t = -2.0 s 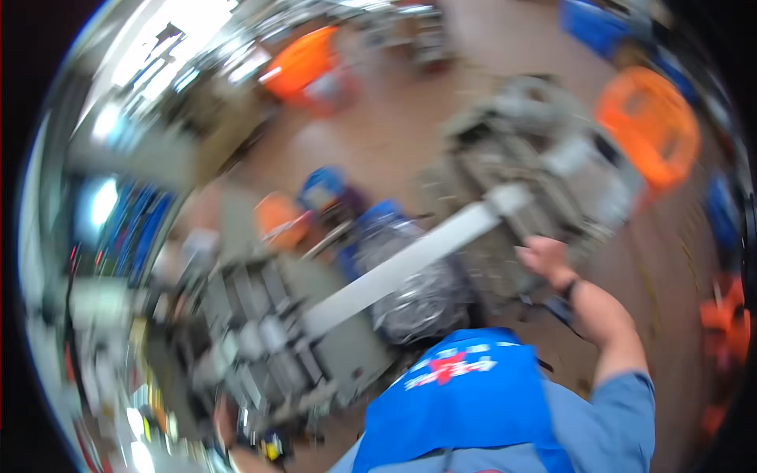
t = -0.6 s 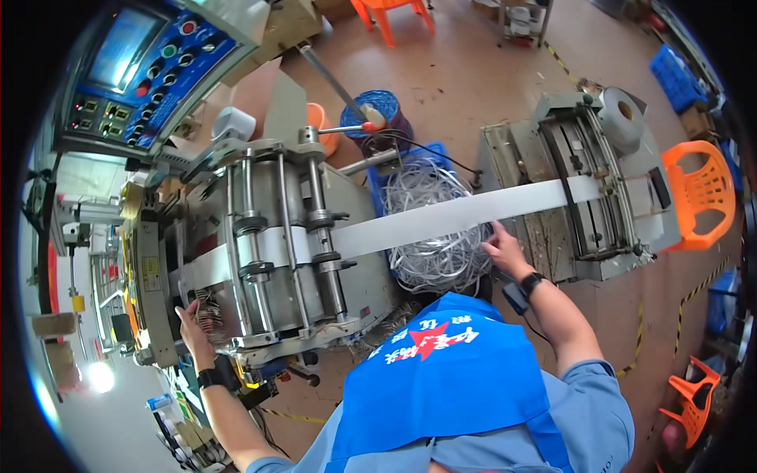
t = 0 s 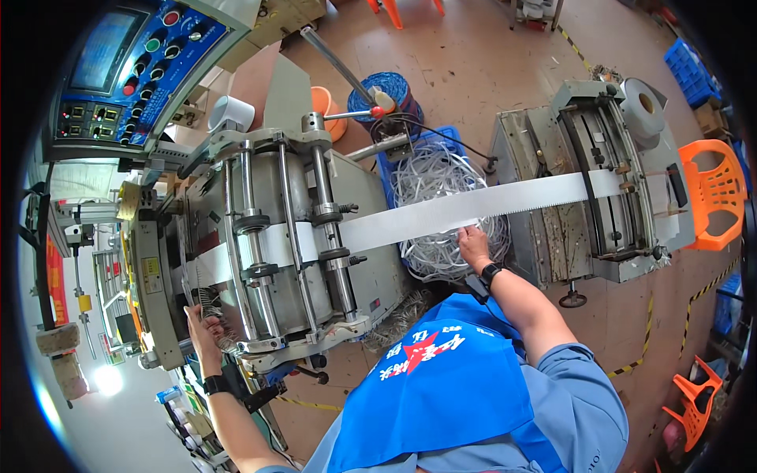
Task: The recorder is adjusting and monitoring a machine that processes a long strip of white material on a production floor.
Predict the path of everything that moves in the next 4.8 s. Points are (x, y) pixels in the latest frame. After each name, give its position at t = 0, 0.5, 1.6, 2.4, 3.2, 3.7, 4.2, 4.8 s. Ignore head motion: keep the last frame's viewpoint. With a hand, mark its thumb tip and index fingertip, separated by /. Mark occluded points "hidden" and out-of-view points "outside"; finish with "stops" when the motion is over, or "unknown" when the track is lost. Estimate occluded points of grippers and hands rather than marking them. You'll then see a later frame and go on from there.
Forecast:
clear comb-cut waste film strip: (207, 310) (209, 312) hidden hidden (213, 308) (225, 300) (218, 309) hidden
thin white edge trim strip: (461, 225) (482, 229) (479, 229) (441, 249) (392, 251) (411, 244) hidden hidden
left hand: (188, 307)/(203, 307) (169, 298)/(164, 288) (481, 216)/(479, 211) (435, 158)/(431, 137) (199, 262)/(194, 262) (208, 263)/(206, 256) (202, 301)/(204, 296) (192, 302)/(196, 301)
right hand: (458, 228)/(461, 231) (493, 226)/(483, 230) (484, 224)/(481, 225) (456, 245)/(454, 251) (405, 248)/(404, 254) (444, 244)/(440, 260) (483, 264)/(486, 273) (574, 244)/(578, 246)

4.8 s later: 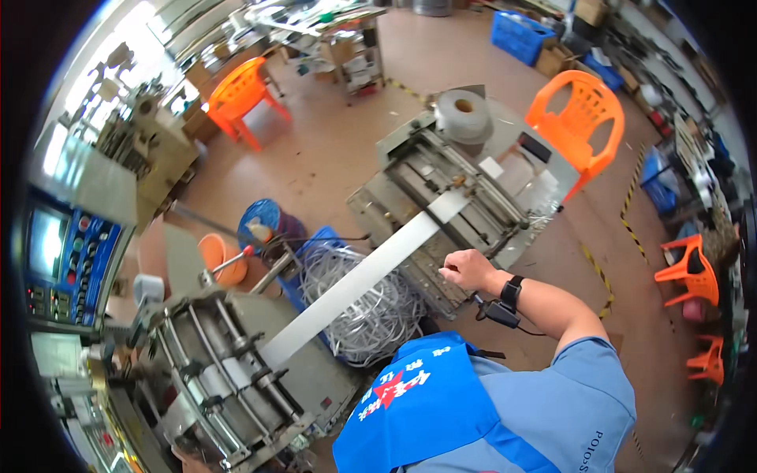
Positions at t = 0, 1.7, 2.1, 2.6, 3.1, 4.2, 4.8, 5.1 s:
clear comb-cut waste film strip: hidden (204, 446) (208, 442) (229, 461) (223, 462) (197, 440) hidden hidden
left hand: (179, 447)/(182, 447) (211, 449)/(216, 454) (216, 450)/(219, 453) (252, 472)/outside outside (188, 444)/(183, 437) (342, 266)/(335, 242) (410, 250)/(407, 230)
right hand: (443, 271)/(450, 269) (474, 258)/(477, 254) (472, 260)/(471, 250) (470, 259)/(468, 251) (475, 257)/(472, 249) (476, 248)/(475, 239) (461, 256)/(469, 248) (457, 252)/(465, 247)

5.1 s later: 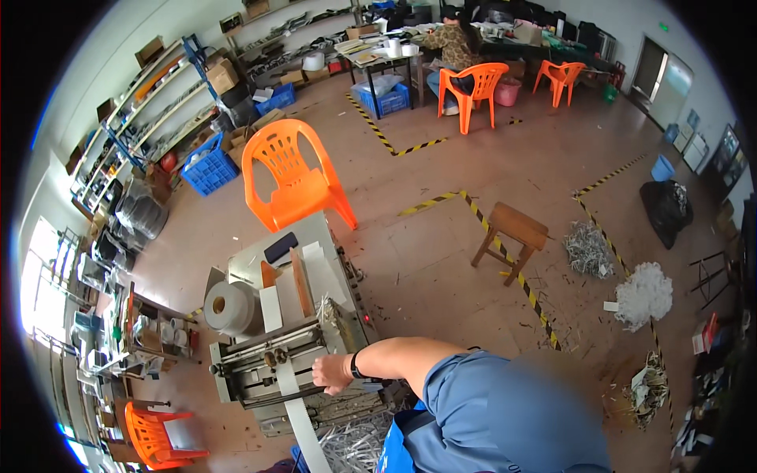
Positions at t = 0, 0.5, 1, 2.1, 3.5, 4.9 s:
left hand: (296, 445)/(283, 436) (300, 460)/(290, 453) outside unknown
right hand: (328, 391)/(327, 380) (330, 391)/(330, 379) (331, 389)/(334, 374) (334, 385)/(338, 372) (329, 362)/(335, 353) (331, 384)/(338, 374)

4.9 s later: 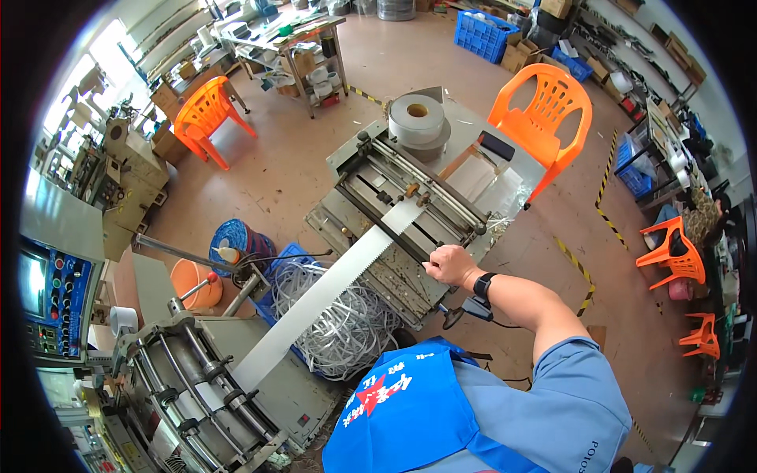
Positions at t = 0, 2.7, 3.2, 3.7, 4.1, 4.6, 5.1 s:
clear comb-cut waste film strip: hidden (191, 470) (193, 460) (189, 455) (194, 460) (181, 465) (186, 464)
thin white edge trim strip: hidden hidden (294, 343) (296, 393) (290, 386) (283, 378) (275, 370)
left hand: outside (183, 468)/outside (161, 432)/(161, 432) (159, 429)/(158, 428) (169, 443)/(166, 439) (174, 472)/(176, 470) (177, 470)/outside
right hand: (427, 265)/(439, 266) outside (320, 334)/(318, 327) (330, 370)/(335, 369) (352, 341)/(351, 328) (379, 324)/(376, 314) (426, 267)/(438, 267)

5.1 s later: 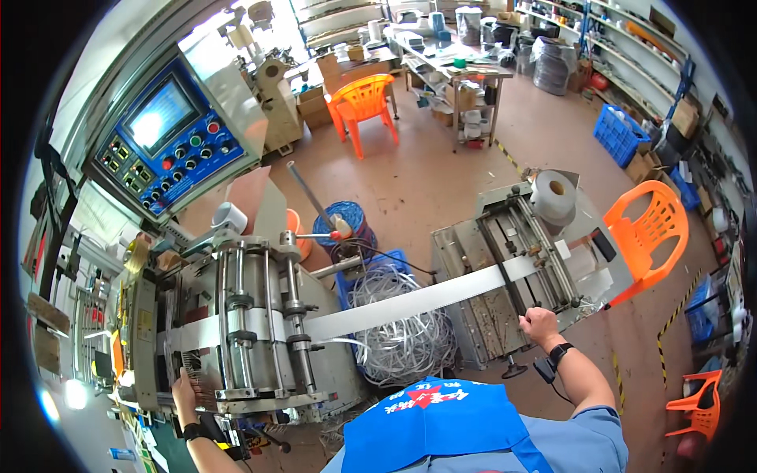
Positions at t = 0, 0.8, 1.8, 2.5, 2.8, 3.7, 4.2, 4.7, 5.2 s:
clear comb-cut waste film strip: (192, 367) (192, 367) (195, 365) (200, 369) (199, 368) (198, 363) (202, 362) (210, 362) (192, 363)
left hand: (179, 366)/(192, 381) (186, 370)/(197, 385) (196, 370)/(201, 383) (202, 371)/(204, 384) (203, 372)/(204, 384) (200, 372)/(202, 381) (189, 344)/(196, 351) (197, 332)/(198, 335) (187, 361)/(186, 356)

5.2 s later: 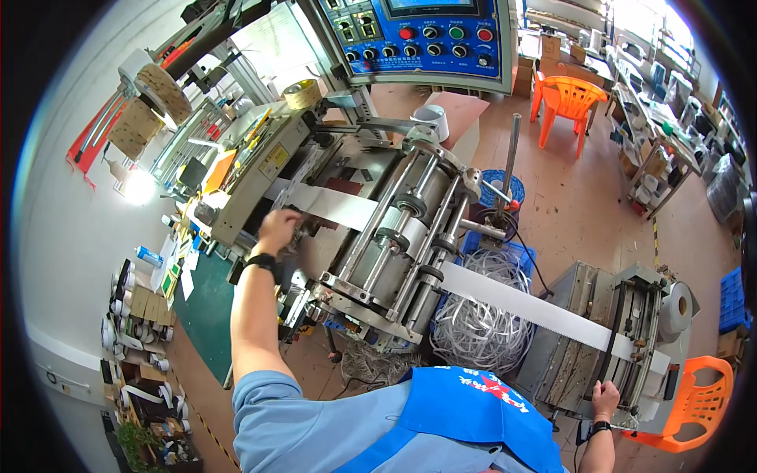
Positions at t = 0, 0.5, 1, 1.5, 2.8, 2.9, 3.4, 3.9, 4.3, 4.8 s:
clear comb-cut waste film strip: (298, 225) (280, 221) (288, 231) hidden hidden hidden (296, 233) stops
left hand: (295, 219)/(296, 214) (260, 207)/(277, 217) (274, 223)/(278, 245) (280, 232)/(293, 249) (289, 232)/(288, 252) (289, 231)/(287, 250) (290, 230)/(279, 244) (298, 233)/(288, 247) (302, 235)/(294, 250) (297, 224)/(289, 232)

